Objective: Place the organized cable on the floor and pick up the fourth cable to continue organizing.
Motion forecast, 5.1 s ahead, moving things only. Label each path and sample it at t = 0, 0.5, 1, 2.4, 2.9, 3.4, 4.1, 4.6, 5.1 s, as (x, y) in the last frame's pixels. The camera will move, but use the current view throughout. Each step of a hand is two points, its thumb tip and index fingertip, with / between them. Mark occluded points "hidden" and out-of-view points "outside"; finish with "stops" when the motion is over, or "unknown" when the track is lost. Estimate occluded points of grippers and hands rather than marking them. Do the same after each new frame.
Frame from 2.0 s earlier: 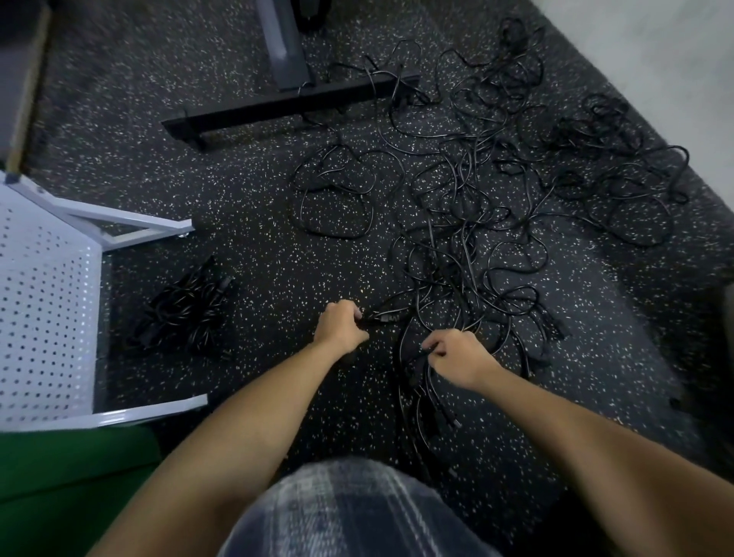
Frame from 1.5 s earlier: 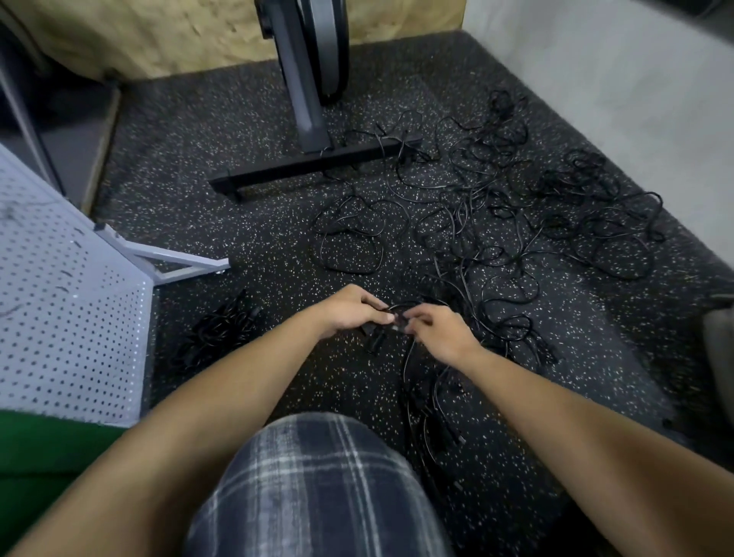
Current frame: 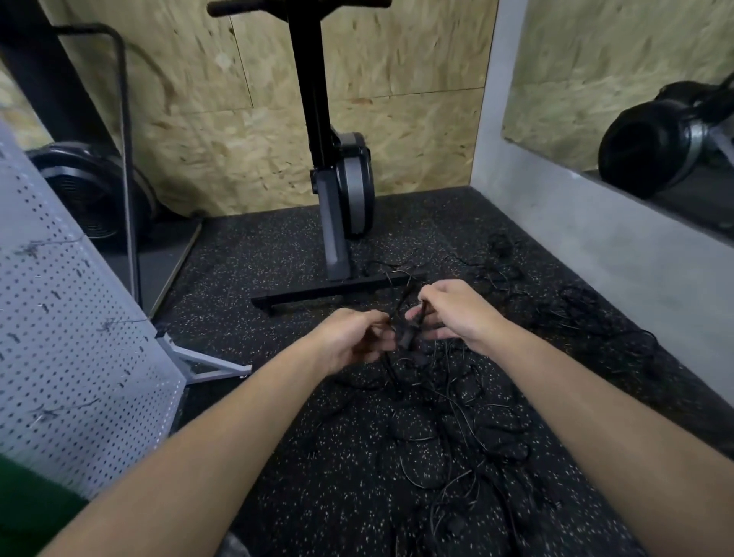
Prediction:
black power cable: (404, 333) (379, 299) (376, 263) (418, 253) (429, 287) (409, 307) (399, 309) (403, 312) (410, 310)
left hand: (383, 316)/(387, 327) (378, 324)/(371, 313) (369, 297)/(368, 305) (410, 346)/(411, 346) (376, 316)/(375, 327) (366, 300)/(363, 316) (394, 331)/(385, 294) (402, 333)/(386, 304) (395, 317)/(405, 286)
right hand: (420, 294)/(412, 302) (423, 271)/(408, 289) (436, 290)/(415, 280) (421, 251)/(404, 249) (466, 256)/(453, 259) (424, 332)/(433, 294) (421, 313)/(426, 317) (425, 322)/(422, 329) (433, 311)/(427, 328)

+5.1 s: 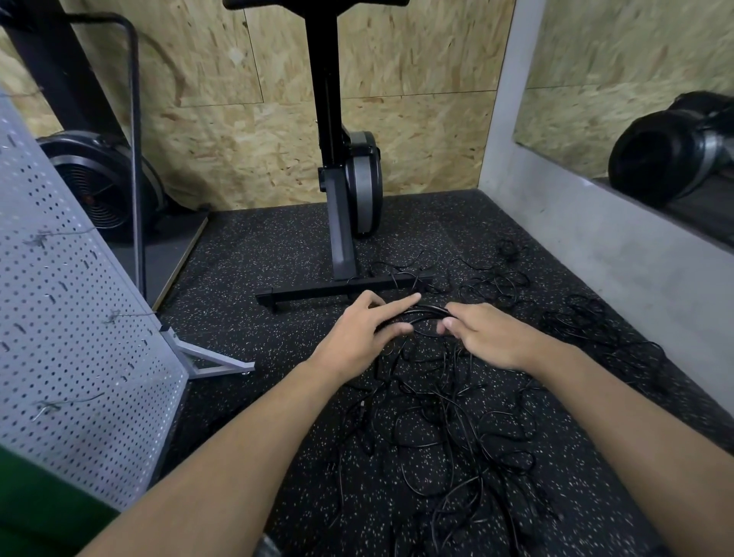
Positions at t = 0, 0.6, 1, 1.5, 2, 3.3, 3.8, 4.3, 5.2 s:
black power cable: (422, 316) (421, 314) (414, 288) (411, 285) (440, 268) (473, 270) (447, 298) (434, 313) (440, 315)
left hand: (407, 323)/(417, 291) (392, 345)/(391, 343) (386, 292)/(393, 297) (382, 281)/(387, 284) (435, 364)/(438, 360) (372, 380)/(372, 368) (393, 324)/(390, 327) (393, 290)/(391, 296) (383, 361)/(364, 359)
right hand: (446, 317)/(439, 335) (454, 321)/(455, 342) (440, 306)/(425, 313) (421, 309)/(409, 322) (441, 278)/(425, 286) (483, 273)/(483, 294) (471, 296)/(470, 310) (441, 349)/(463, 325) (455, 314)/(476, 327)

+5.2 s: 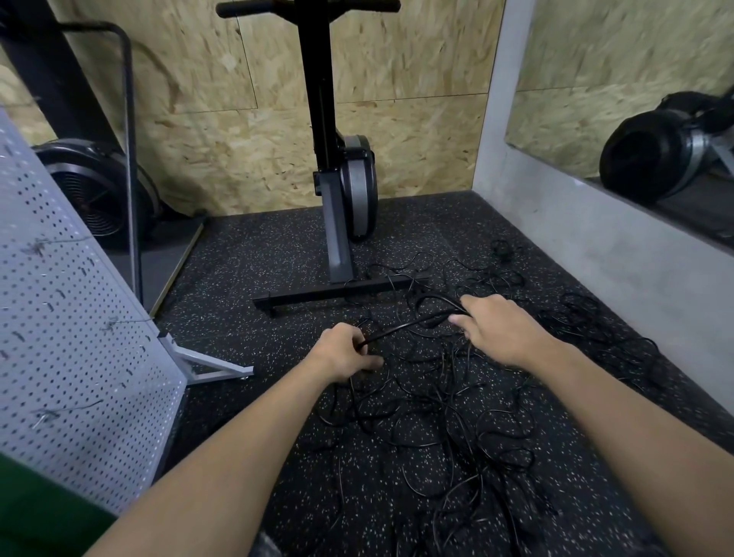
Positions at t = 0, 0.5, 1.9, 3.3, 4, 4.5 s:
black power cable: (436, 315) (438, 306) (443, 291) (427, 290) (464, 267) (465, 262)
left hand: (381, 361)/(363, 360) (382, 347)/(371, 349) (386, 325)/(386, 334) (407, 338)/(413, 320) (338, 389)/(339, 385) (427, 362)/(440, 355)
right hand: (451, 313)/(472, 325) (458, 308)/(469, 324) (454, 299)/(452, 311) (432, 304)/(418, 302) (470, 278)/(456, 277) (467, 267)/(454, 265)

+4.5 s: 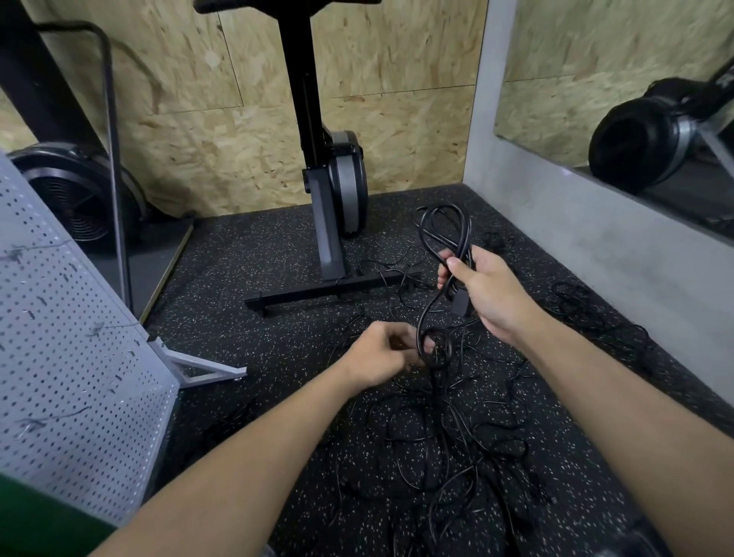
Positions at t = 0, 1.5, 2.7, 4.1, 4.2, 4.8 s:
black power cable: (450, 255) (455, 253) (443, 257) (401, 329) (405, 332) (405, 323)
left hand: (416, 356)/(428, 349) (398, 353)/(411, 336) (416, 333)/(417, 345) (399, 322)/(384, 305) (401, 324)/(382, 310) (386, 327)/(395, 279)
right hand: (452, 260)/(439, 259) (457, 262)/(446, 265) (449, 267)/(442, 267) (393, 347)/(408, 332) (400, 365)/(414, 343) (419, 337)/(419, 346)

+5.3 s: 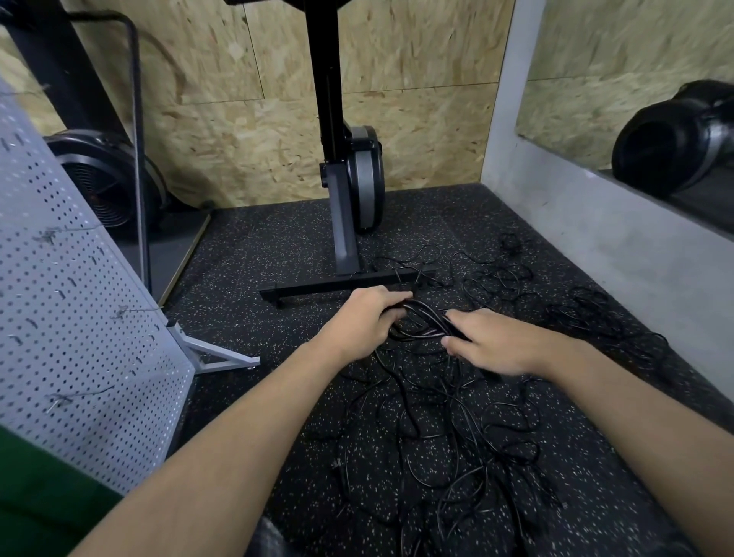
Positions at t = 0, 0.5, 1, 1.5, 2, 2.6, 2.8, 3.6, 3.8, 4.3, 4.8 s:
black power cable: (424, 322) (436, 302) (423, 305) (433, 308) (457, 272) (480, 275) (459, 282) (422, 349) (421, 317) (451, 277) (417, 353)
left hand: (401, 309)/(409, 291) (400, 304)/(398, 321) (397, 303)/(406, 304) (400, 295)/(416, 307) (446, 371)/(452, 372) (436, 312)/(437, 311) (433, 307)/(432, 303) (392, 298)/(397, 298) (383, 300)/(397, 309) (423, 318)/(423, 325) (436, 332)/(415, 312)
right hand: (441, 338)/(453, 343) (448, 313)/(447, 328) (432, 321)/(424, 329) (436, 323)/(437, 331) (447, 280)/(440, 287) (472, 293)/(468, 298) (463, 303)/(460, 310) (432, 355)/(446, 369) (433, 325)/(430, 337) (465, 292)/(465, 275) (439, 361)/(439, 360)

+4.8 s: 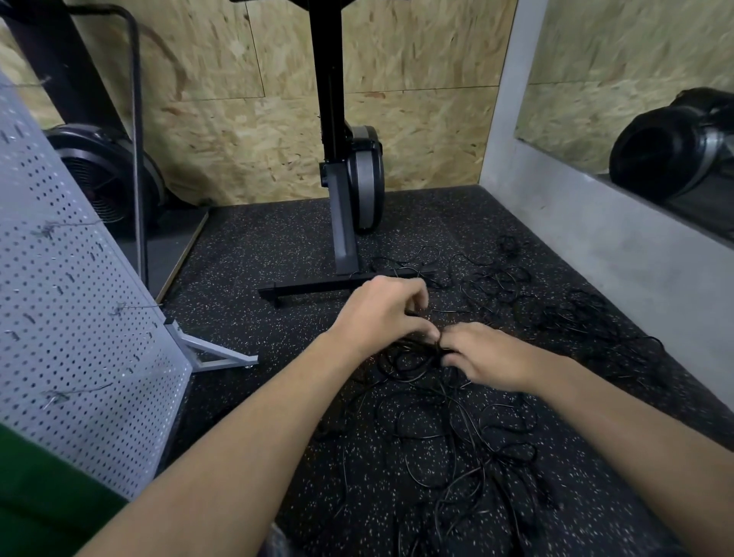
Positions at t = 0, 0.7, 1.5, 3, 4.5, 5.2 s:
black power cable: (419, 354) (419, 350) (473, 298) (476, 289) (459, 295) (468, 298)
left hand: (438, 332)/(417, 313) (403, 316)/(401, 319) (451, 330)/(446, 341) (444, 337)/(443, 341) (426, 321)/(431, 335) (435, 304)/(446, 296)
right hand: (441, 362)/(440, 361) (448, 354)/(419, 332) (495, 305)/(489, 279) (492, 305)/(485, 278) (476, 309)/(465, 280) (479, 311)/(473, 284)

